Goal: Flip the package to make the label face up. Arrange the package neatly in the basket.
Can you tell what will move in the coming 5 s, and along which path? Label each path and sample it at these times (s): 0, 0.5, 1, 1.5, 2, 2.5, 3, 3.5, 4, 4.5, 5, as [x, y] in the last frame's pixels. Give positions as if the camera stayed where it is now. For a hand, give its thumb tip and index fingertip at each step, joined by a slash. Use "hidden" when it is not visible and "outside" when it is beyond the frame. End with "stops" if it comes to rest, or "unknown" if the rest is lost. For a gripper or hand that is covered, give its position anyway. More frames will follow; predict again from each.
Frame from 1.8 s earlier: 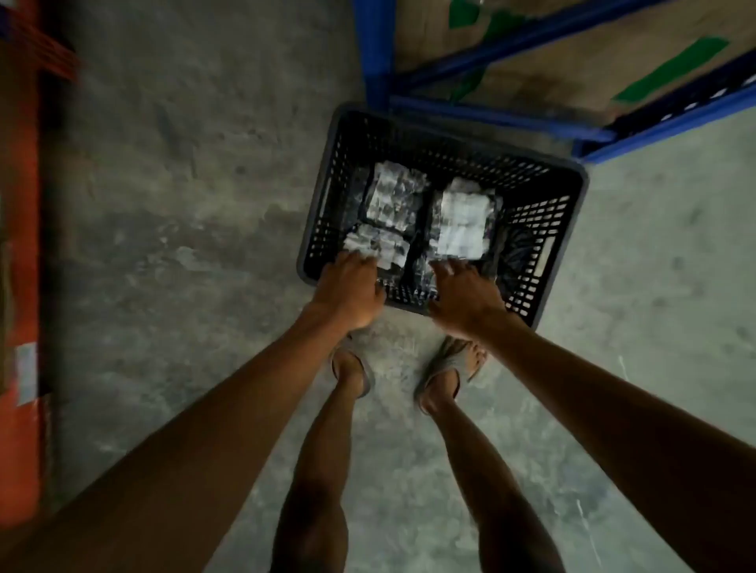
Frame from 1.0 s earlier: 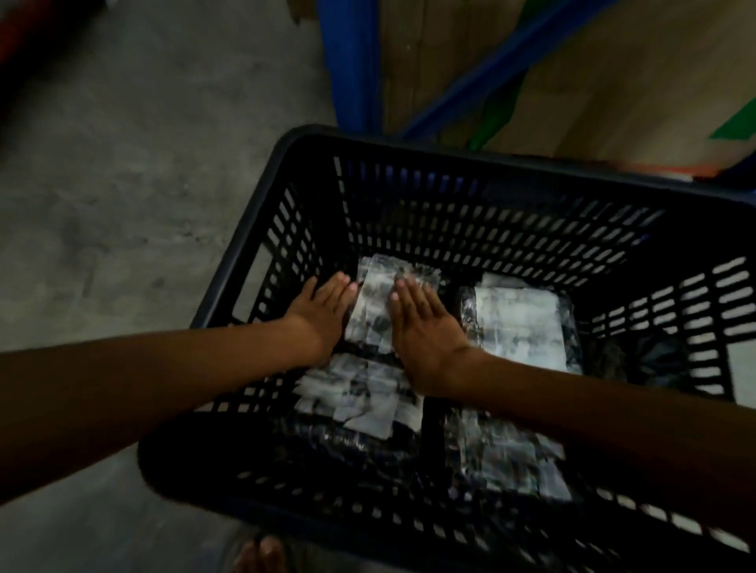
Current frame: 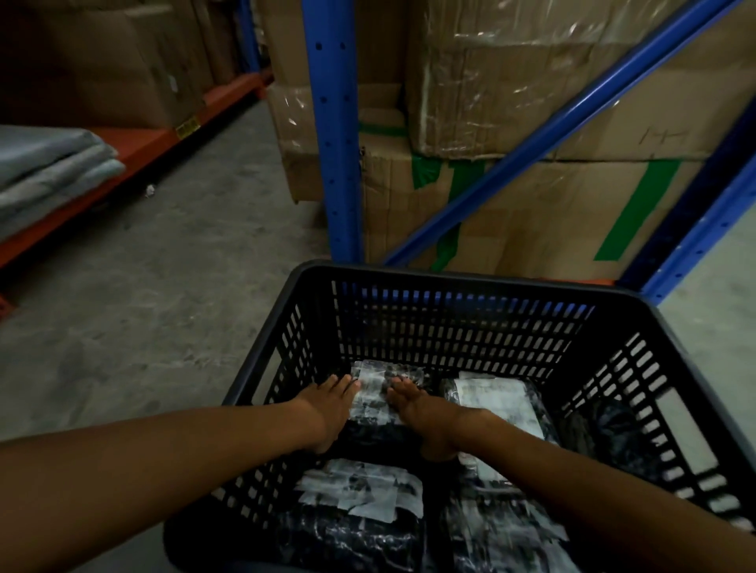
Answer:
black wrapped package with white label: [357, 508] [357, 508] [357, 508] [357, 508] [357, 508] [357, 508] [350, 476] [382, 399] [380, 392] [380, 384] [380, 384]
left hand: [333, 428]/[358, 375] [345, 412]/[356, 375] [350, 333]/[339, 347] [351, 370]/[341, 371] [355, 384]/[350, 373] [319, 468]/[312, 464] [326, 419]/[331, 456] [352, 368]/[352, 360] [351, 382]/[360, 369] [470, 419]/[474, 354] [478, 499]/[489, 394]
right hand: [422, 443]/[390, 381] [425, 424]/[398, 396] [432, 350]/[416, 361] [384, 385]/[396, 377] [386, 390]/[421, 365] [447, 529]/[393, 434] [412, 502]/[388, 462] [439, 369]/[420, 379] [408, 391]/[410, 363] [522, 426]/[503, 356] [523, 472]/[512, 390]

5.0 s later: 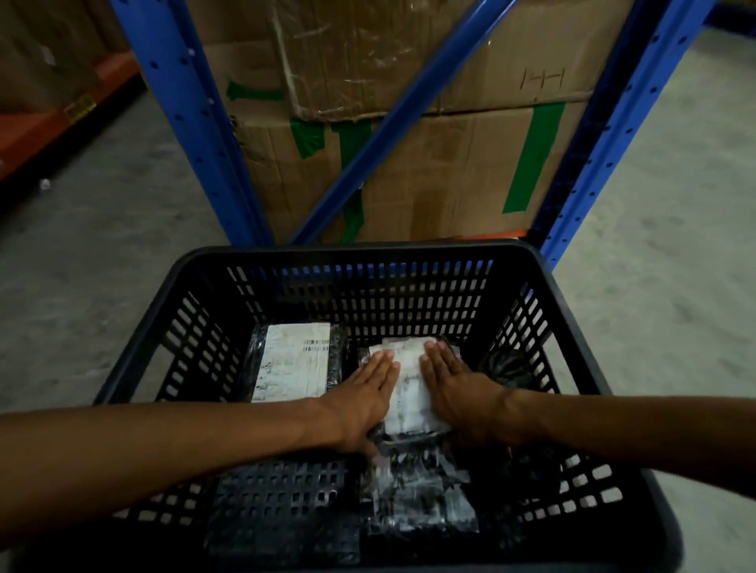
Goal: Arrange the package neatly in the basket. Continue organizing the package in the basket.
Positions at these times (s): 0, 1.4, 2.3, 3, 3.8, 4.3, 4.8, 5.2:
black wrapped package with white label: [408, 390] [291, 359] stops
black wrapped package with white label: hidden [409, 383] [412, 375] [417, 360] [420, 378] [404, 379] [403, 388] [395, 423]
left hand: [389, 461]/[399, 360] [348, 358]/[367, 310] [363, 412]/[387, 355] [397, 321]/[377, 311] [395, 361]/[395, 357] [391, 379]/[361, 332] [381, 413]/[370, 362] [334, 506]/[374, 444]
right hand: [438, 427]/[425, 352] [402, 353]/[400, 331] [449, 401]/[434, 351] [452, 304]/[435, 297] [420, 350]/[449, 306] [419, 409]/[417, 353] [445, 388]/[416, 340] [443, 466]/[426, 432]

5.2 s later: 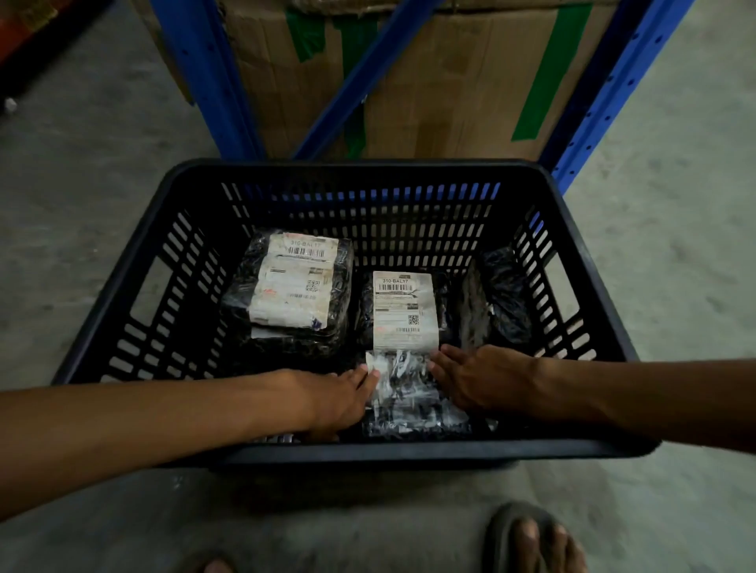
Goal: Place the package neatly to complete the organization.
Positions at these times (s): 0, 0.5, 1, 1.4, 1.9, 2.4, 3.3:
black wrapped package with white label: [410, 393] [417, 389] [420, 287] [420, 272] [408, 289] [409, 290] hidden
black wrapped package with white label: [496, 301] [496, 301] [496, 301] [496, 301] [496, 301] [503, 312] [489, 250]
left hand: [336, 414]/[373, 363] [360, 408]/[382, 365] [380, 268]/[384, 277] [390, 277]/[392, 269] [384, 324]/[368, 265] [473, 383]/[460, 381] [419, 227]/[423, 232]
right hand: [440, 380]/[424, 352] [492, 389]/[439, 360] [467, 218]/[467, 260] [440, 266]/[454, 240] [426, 299]/[437, 288] [500, 325]/[477, 310] [497, 173]/[468, 193]

